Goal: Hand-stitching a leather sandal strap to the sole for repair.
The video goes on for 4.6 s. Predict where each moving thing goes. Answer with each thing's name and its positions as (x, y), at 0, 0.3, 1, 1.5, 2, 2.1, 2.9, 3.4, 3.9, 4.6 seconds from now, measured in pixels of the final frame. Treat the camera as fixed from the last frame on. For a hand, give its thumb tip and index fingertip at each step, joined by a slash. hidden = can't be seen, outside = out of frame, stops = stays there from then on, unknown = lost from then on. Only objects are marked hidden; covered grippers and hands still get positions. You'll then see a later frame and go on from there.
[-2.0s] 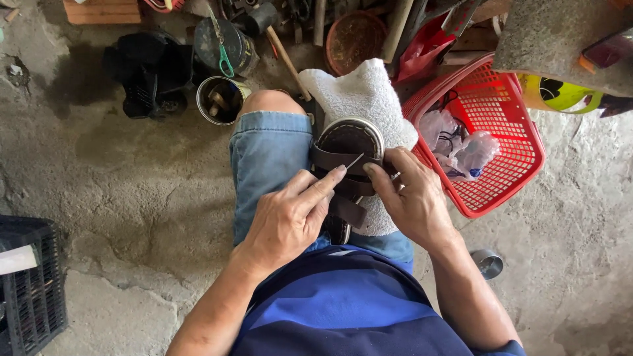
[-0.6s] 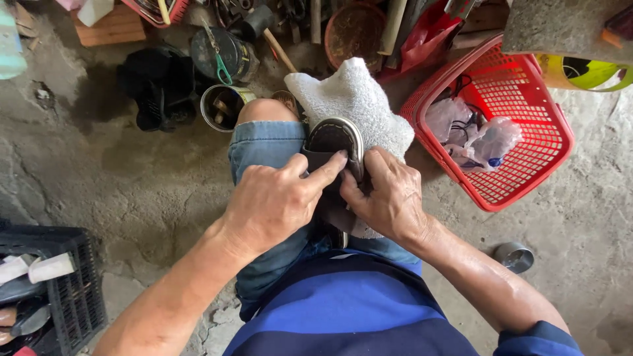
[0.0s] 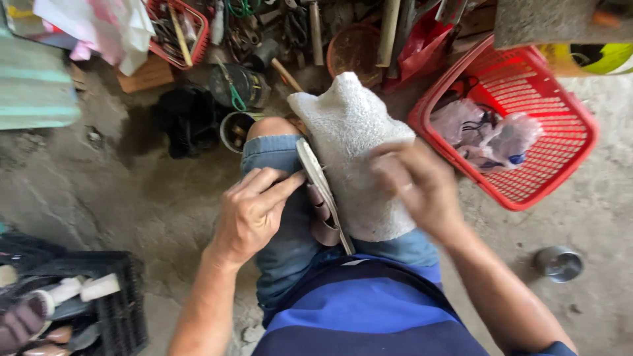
brown leather sandal: (323, 198) (320, 206) (329, 206) (328, 199) (326, 199) (326, 199) (311, 208) (315, 204) (334, 199) (344, 197)
stitching awl: (322, 169) (316, 172) (304, 178) (300, 176) (260, 201) (251, 211) (244, 215) (294, 194) (290, 190) (342, 172)
dark sewing thread: hidden hidden hidden hidden hidden hidden (276, 177) (294, 179) (314, 181) (337, 162)
left hand: (289, 184)/(311, 179) (279, 191)/(296, 184) (308, 183)/(308, 174) (315, 183)/(290, 189) (279, 203)/(250, 214) (279, 198)/(260, 214) (277, 216)/(258, 224) (296, 203)/(292, 216) (310, 180)/(298, 188) (333, 173)/(341, 167)
right hand: (377, 165)/(373, 163) (342, 172)/(338, 162) (354, 175)/(345, 169) (346, 176)/(337, 151) (357, 209)/(345, 206) (369, 218)/(354, 215) (291, 168)/(291, 166) (318, 183)/(314, 140) (352, 182)/(367, 180) (362, 178)/(375, 177)

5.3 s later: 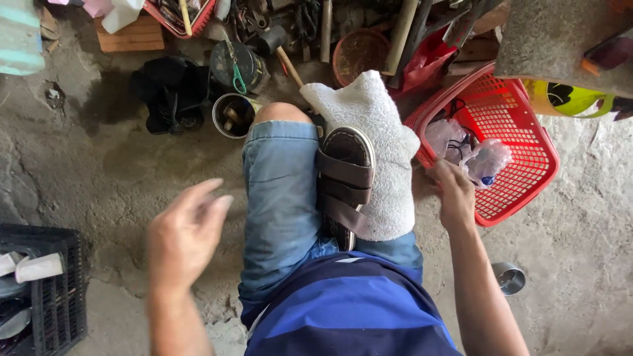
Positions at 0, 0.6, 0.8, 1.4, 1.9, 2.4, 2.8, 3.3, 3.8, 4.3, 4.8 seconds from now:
brown leather sandal: (345, 188) (345, 188) (351, 185) (353, 187) (342, 188) (388, 245) (393, 268) (416, 260) (419, 260) (415, 258) (411, 253)
stitching awl: (206, 206) (327, 195) (338, 192) (325, 189) (314, 187) (374, 221) (390, 211) (412, 194) hidden hidden hidden
left hand: (227, 203)/(219, 184) (330, 184)/(343, 174) (341, 179)/(351, 171) (336, 181)/(346, 171) (300, 218)/(305, 195) (342, 245)/(360, 231) (364, 227)/(382, 210) (382, 196)/(372, 212) (381, 192)/(376, 210) (384, 196)/(374, 208) (380, 204)/(378, 205)
right hand: (438, 164)/(432, 159) (382, 165)/(380, 161) (464, 160)/(448, 179) (425, 154)/(420, 168) (350, 198)/(366, 190) (403, 211)/(394, 187) (411, 229)/(391, 211) (418, 218)/(430, 234) (419, 217)/(425, 232) (416, 214)/(423, 231) (415, 216)/(417, 234)

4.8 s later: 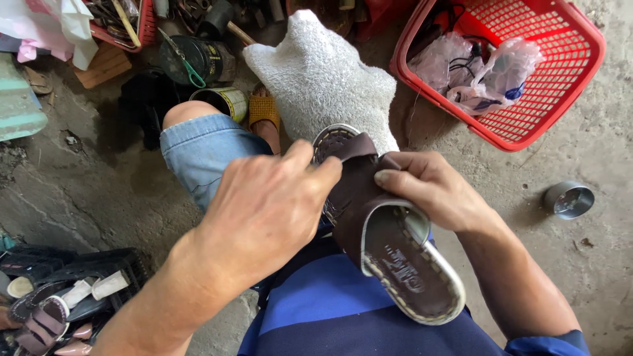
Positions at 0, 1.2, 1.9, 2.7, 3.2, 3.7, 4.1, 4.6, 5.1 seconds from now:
brown leather sandal: (378, 218) (303, 202) (299, 202) (307, 200) stops
left hand: (317, 177)/(322, 177) (243, 168)/(255, 151) (242, 163)/(255, 144) (251, 163)/(263, 145) (252, 166)/(265, 144) (260, 163)/(270, 146) (259, 162)/(268, 145) (251, 159)/(264, 139) (255, 160)/(268, 140)
right hand: (377, 176)/(385, 194) (288, 175)/(311, 167) (286, 172)/(307, 165) (295, 174)/(321, 169) (292, 171)/(313, 166) (296, 176)/(312, 164) stops

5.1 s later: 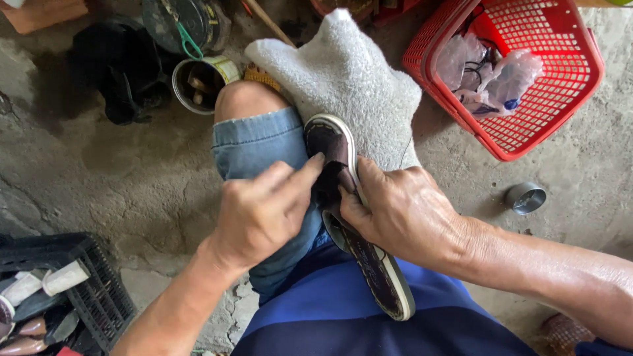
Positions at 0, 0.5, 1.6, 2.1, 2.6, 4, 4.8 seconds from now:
brown leather sandal: (351, 220) (350, 220) (337, 238) (339, 229) (340, 225) (333, 229) (340, 223)
stitching awl: hidden hidden hidden hidden (283, 182) (263, 213) (283, 202)
dark sewing thread: hidden hidden hidden (276, 155) (275, 150) (283, 190) (301, 190)
left hand: (305, 180)/(322, 158) (314, 171)/(329, 153) (300, 183)/(300, 180) (312, 175)/(304, 177) (303, 176)/(272, 195) (281, 216)/(257, 236) (292, 202)/(271, 169)
right hand: (343, 194)/(364, 183) (343, 194)/(360, 180) (372, 188)/(368, 177) (369, 162)/(333, 123) (372, 133)/(302, 136) (490, 230)/(495, 241) (320, 208)/(305, 159)

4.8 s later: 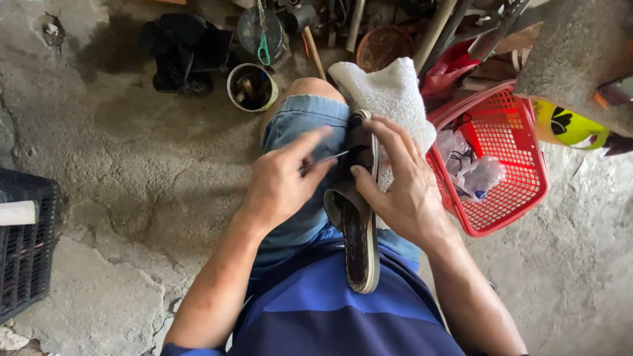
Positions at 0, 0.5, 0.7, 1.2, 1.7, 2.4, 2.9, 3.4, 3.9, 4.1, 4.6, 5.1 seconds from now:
brown leather sandal: (358, 201) (366, 200) (370, 199) (377, 205) (374, 198) (372, 203) (368, 203) (373, 205) (375, 207) (372, 207) stops
stitching awl: (326, 160) (362, 187) (363, 192) (404, 189) (370, 134) (351, 146) (350, 150) (320, 160) (334, 197) (330, 203) hidden hidden
dark sewing thread: (343, 155) (353, 157) (357, 159) hidden hidden hidden (361, 141) (362, 157) (363, 176) (366, 184) (339, 177) (342, 175)
left hand: (333, 163)/(329, 129) (349, 178)/(339, 190) (358, 174)/(352, 172) (400, 176)/(408, 173) (357, 142)/(370, 123) (343, 146)/(349, 142) (337, 148)/(352, 151) (340, 145)/(347, 144) (364, 194)/(367, 196) (360, 202)/(363, 202) (321, 190)/(324, 206) (324, 179)/(331, 189)
right hand: (358, 170)/(365, 124) (376, 170)/(376, 158) (380, 165)/(383, 158) (388, 175)/(391, 167) (398, 186)/(393, 179) (385, 200)/(373, 194) (369, 186)/(372, 181) (372, 193)/(371, 181) (401, 226)/(424, 203) (393, 237)/(399, 199) (402, 193)/(400, 160) (458, 169)/(449, 177)

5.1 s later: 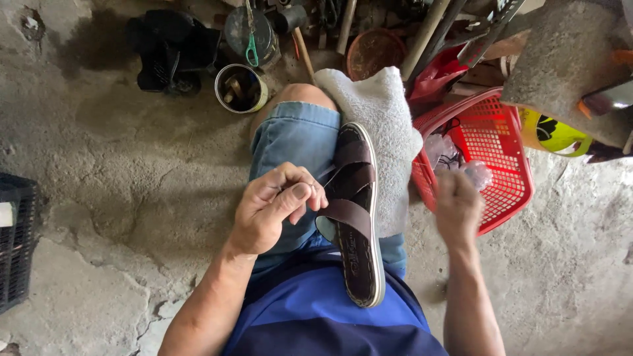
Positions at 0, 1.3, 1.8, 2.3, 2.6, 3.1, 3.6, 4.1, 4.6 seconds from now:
brown leather sandal: (355, 213) (355, 213) (358, 220) (386, 234) (399, 235) (403, 236) (392, 231) (388, 229) (358, 220)
stitching awl: hidden (224, 187) (352, 194) (377, 185) (390, 196) (393, 191) (383, 191) (379, 190) (342, 174)
dark sewing thread: (329, 181) hidden hidden (407, 164) stops
left hand: (308, 189)/(315, 198) (257, 169)/(255, 163) (319, 219)/(340, 190) (350, 203)/(373, 184) (355, 223)/(383, 195) (360, 216)/(388, 190) (355, 214)/(380, 191) (360, 210)/(374, 191) (306, 191)/(337, 174)
right hand: (445, 177)/(436, 184) (370, 169)/(376, 191) (372, 189)/(369, 205) (391, 200)/(389, 215) (399, 198)/(389, 208) (400, 197)/(395, 211) (393, 202)/(402, 220) (385, 202)/(405, 223) (348, 192)/(370, 197)

